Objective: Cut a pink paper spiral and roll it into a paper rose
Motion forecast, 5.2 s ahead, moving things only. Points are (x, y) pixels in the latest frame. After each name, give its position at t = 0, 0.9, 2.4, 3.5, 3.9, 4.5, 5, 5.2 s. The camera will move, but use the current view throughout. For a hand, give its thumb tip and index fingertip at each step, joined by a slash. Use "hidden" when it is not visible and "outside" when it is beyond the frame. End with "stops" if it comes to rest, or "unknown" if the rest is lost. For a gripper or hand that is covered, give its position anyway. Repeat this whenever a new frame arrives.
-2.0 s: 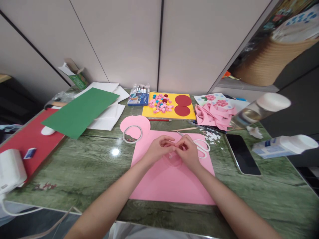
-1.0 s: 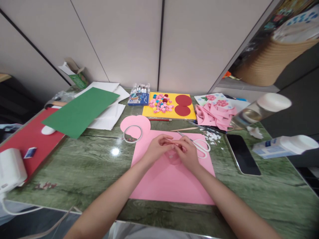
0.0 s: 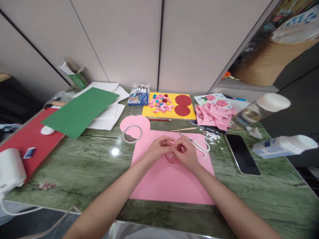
right hand: (173, 147)/(176, 150) (174, 145)/(174, 146) (173, 146)/(176, 148) (173, 146)/(170, 145) (174, 147)/(176, 150) (173, 147)/(172, 147) (173, 147)/(170, 145) (173, 147)/(173, 147)

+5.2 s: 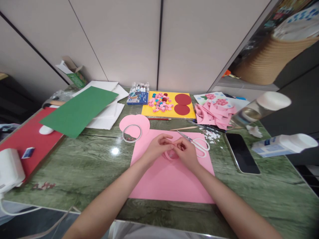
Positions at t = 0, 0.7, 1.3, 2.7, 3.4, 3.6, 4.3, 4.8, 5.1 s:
right hand: (173, 146)/(173, 146) (173, 146)/(172, 146) (172, 145)/(171, 144) (172, 144)/(171, 145) (172, 146)/(172, 146) (172, 145)/(167, 144) (173, 145)/(175, 147) (171, 145)/(171, 145) (172, 145)/(167, 142)

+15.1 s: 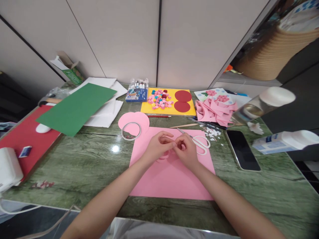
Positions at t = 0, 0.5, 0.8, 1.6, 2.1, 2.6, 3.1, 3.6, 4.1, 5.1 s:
pink paper spiral: (164, 153) (163, 153) (163, 153) (163, 153) (163, 154) (162, 154) (161, 153) (163, 153) (165, 151) (154, 136)
left hand: (177, 144)/(172, 137) (174, 143)/(171, 135) (175, 142)/(171, 135) (174, 143)/(170, 136) (176, 143)/(171, 136) (176, 144)/(171, 137) (175, 143)/(171, 136) (176, 144)/(172, 138) (174, 142)/(171, 136) (150, 126)/(148, 120)
right hand: (173, 143)/(176, 145) (173, 143)/(168, 140) (174, 142)/(172, 141) (173, 143)/(168, 140) (174, 142)/(175, 142) (173, 144)/(173, 144) (173, 142)/(170, 140) (172, 143)/(175, 145) (173, 143)/(167, 140) (184, 138)/(182, 134)

